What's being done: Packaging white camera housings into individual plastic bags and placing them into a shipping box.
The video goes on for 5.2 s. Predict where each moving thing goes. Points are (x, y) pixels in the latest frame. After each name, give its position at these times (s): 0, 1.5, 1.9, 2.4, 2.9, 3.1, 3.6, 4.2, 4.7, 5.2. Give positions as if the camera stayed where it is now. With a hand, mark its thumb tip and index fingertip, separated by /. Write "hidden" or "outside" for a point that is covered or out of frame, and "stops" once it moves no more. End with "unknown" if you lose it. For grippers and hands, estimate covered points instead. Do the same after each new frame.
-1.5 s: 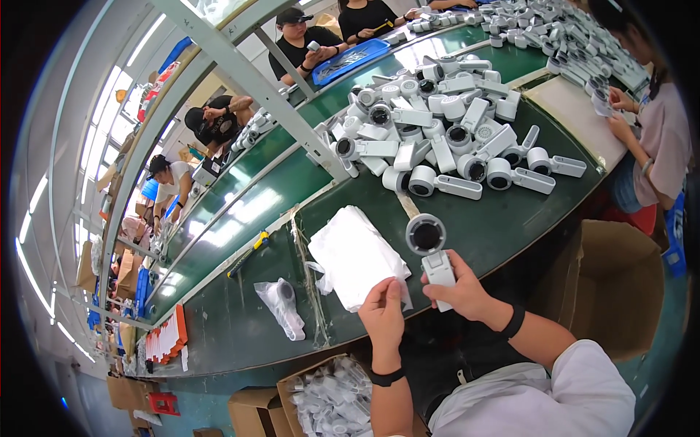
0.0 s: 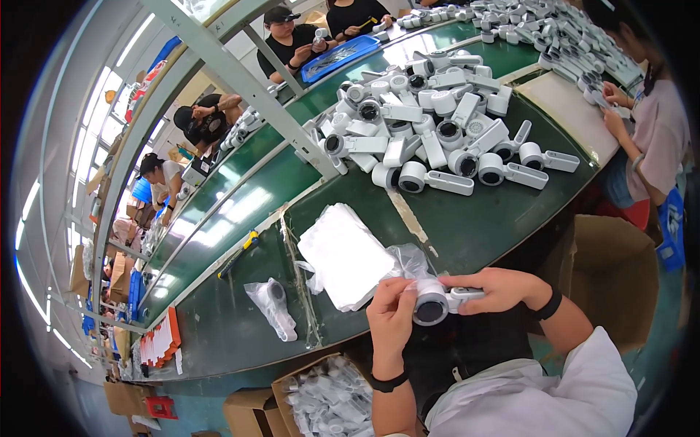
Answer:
white camera housing: (442, 300) (368, 296) (279, 338) (258, 321) stops
white camera housing: (432, 180) (432, 180) (432, 180) (432, 180) (432, 180) (425, 180) (426, 219) (420, 244) (425, 238) (449, 250)
clear plastic bag: (409, 265) (383, 292) (290, 334) (257, 322) stops
clear plastic bag: hidden hidden hidden hidden hidden hidden (347, 264) (387, 282) (394, 289) (405, 288)
left hand: (411, 288)/(411, 281) (395, 319)/(389, 295) (317, 353)/(293, 340) (281, 336)/(259, 332) (351, 295)/(342, 285) (367, 275)/(360, 270) (357, 274)/(354, 269) (382, 286)/(385, 282) (376, 291)/(377, 282) (385, 286)/(384, 281)
right hand: (462, 313)/(440, 273) (437, 281)/(436, 276) (431, 298)/(428, 286) (429, 278)/(430, 273) (438, 201)/(442, 173) (443, 198)/(442, 171) (438, 244)/(433, 223) (412, 278)/(417, 262) (419, 270)/(425, 255) (444, 282)/(448, 261)

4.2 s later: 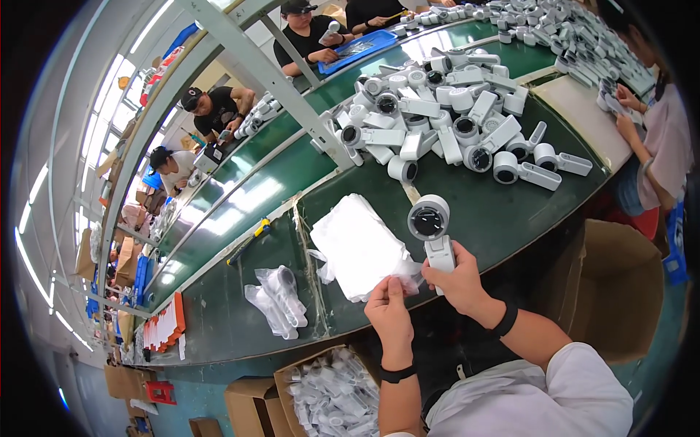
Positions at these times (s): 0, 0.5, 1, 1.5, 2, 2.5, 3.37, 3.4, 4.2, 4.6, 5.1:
white camera housing: (434, 237) (440, 231) (463, 244) (448, 300) (437, 277) (441, 262) (394, 298) (394, 297) (295, 328) (252, 321) (256, 309)
clear plastic bag: (398, 274) (405, 281) (416, 280) (414, 255) (417, 257) (438, 261) (397, 295) (397, 294) (305, 322) (250, 319) (257, 309)
left hand: (393, 278)/(396, 274) (387, 283)/(388, 273) (396, 278)/(396, 273) (407, 278)/(406, 272) (412, 287)/(409, 280) (451, 306)/(453, 301) (410, 311)/(410, 292) (409, 311)/(410, 292) (315, 338)/(298, 330) (263, 332)/(252, 335) (303, 301)/(281, 300)
right hand: (424, 271)/(429, 256) (432, 263)/(438, 248) (456, 276)/(460, 256) (467, 308)/(444, 279) (447, 295)/(439, 270) (449, 272)/(446, 253) (437, 283)/(436, 267) (433, 287)/(432, 266) (460, 272)/(453, 268) (440, 267)/(441, 265) (445, 263)/(446, 261)

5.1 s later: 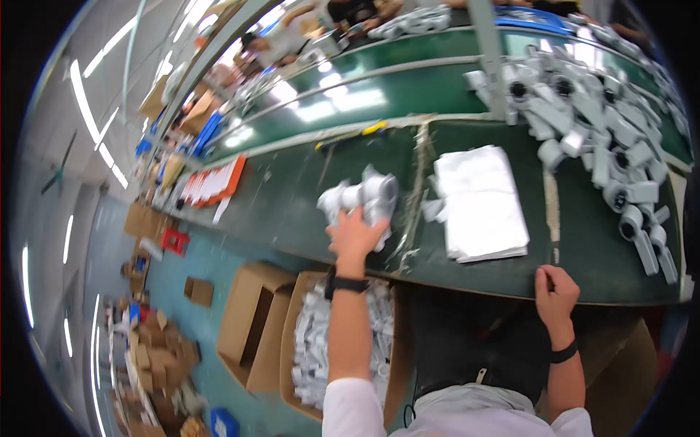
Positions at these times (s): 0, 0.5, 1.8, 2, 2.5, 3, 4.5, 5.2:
bagged white housing: (378, 203) (363, 205) hidden hidden hidden hidden hidden hidden
white camera housing: (352, 203) (329, 221) hidden hidden hidden hidden hidden hidden
white camera housing: (639, 237) (639, 237) (639, 237) (639, 237) (639, 237) (634, 235) (567, 262) (542, 309)
clear plastic bag: (352, 203) (328, 221) hidden hidden hidden hidden hidden hidden
clear plastic bag: hidden hidden hidden hidden hidden hidden (520, 271) (546, 248)
left hand: (385, 223)/(360, 210) (374, 229)/(361, 222) (344, 402)/(339, 411) (333, 399)/(327, 408) (352, 292)/(343, 279) (478, 234)/(474, 218) (505, 267)/(506, 261) (524, 272)/(528, 267)
right hand: (543, 270)/(545, 269) (550, 266)/(551, 262) (567, 253)/(570, 246) (569, 255)/(572, 249) (559, 273)/(562, 264) (632, 253)/(642, 236) (545, 275)/(558, 259) (543, 326)/(548, 282)

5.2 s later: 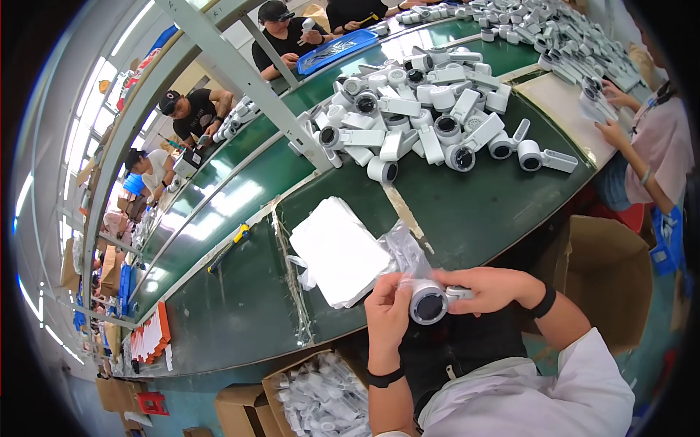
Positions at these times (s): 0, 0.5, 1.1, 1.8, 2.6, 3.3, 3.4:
white camera housing: (440, 299) (430, 269) (396, 285) (268, 301) stops
white camera housing: (545, 158) (545, 158) (545, 158) (545, 158) (544, 163) (425, 255) (419, 254)
clear plastic bag: (406, 253) (420, 265) (405, 282) (270, 301) stops
left hand: (404, 282)/(406, 275) (441, 306)/(438, 302) (408, 318)/(407, 299) (281, 317)/(265, 316) (365, 268)/(357, 265) (389, 276)/(388, 274) (390, 278)/(390, 274)
right hand: (452, 310)/(433, 275) (429, 280)/(428, 252) (421, 283)/(419, 273) (420, 278)/(421, 272) (557, 174)/(554, 161) (416, 294)/(420, 267) (413, 294)/(416, 268)

